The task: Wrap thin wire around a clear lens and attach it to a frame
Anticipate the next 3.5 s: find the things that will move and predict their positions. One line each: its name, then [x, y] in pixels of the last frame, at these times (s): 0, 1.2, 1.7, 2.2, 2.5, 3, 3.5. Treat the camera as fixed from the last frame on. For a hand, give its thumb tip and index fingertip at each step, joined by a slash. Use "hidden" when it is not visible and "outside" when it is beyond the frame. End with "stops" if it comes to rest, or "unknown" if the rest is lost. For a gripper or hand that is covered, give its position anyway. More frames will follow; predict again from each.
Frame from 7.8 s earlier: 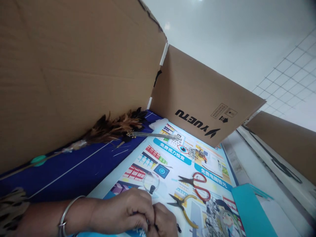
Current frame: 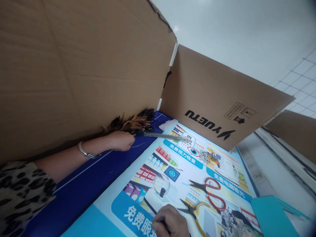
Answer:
single thin wire: [138, 145] hidden hidden [157, 144] [160, 146] [167, 165] hidden
left hand: [127, 147]/[128, 149] [149, 144]/[147, 145] [151, 143]/[148, 145] [159, 142]/[153, 143] [161, 143]/[155, 144] [162, 158]/[159, 158] unknown
right hand: [152, 222]/[151, 226] [150, 227]/[150, 225] [148, 226]/[149, 226] [149, 227]/[149, 226] [146, 224]/[149, 226] [138, 228]/[142, 230] [135, 229]/[140, 233]

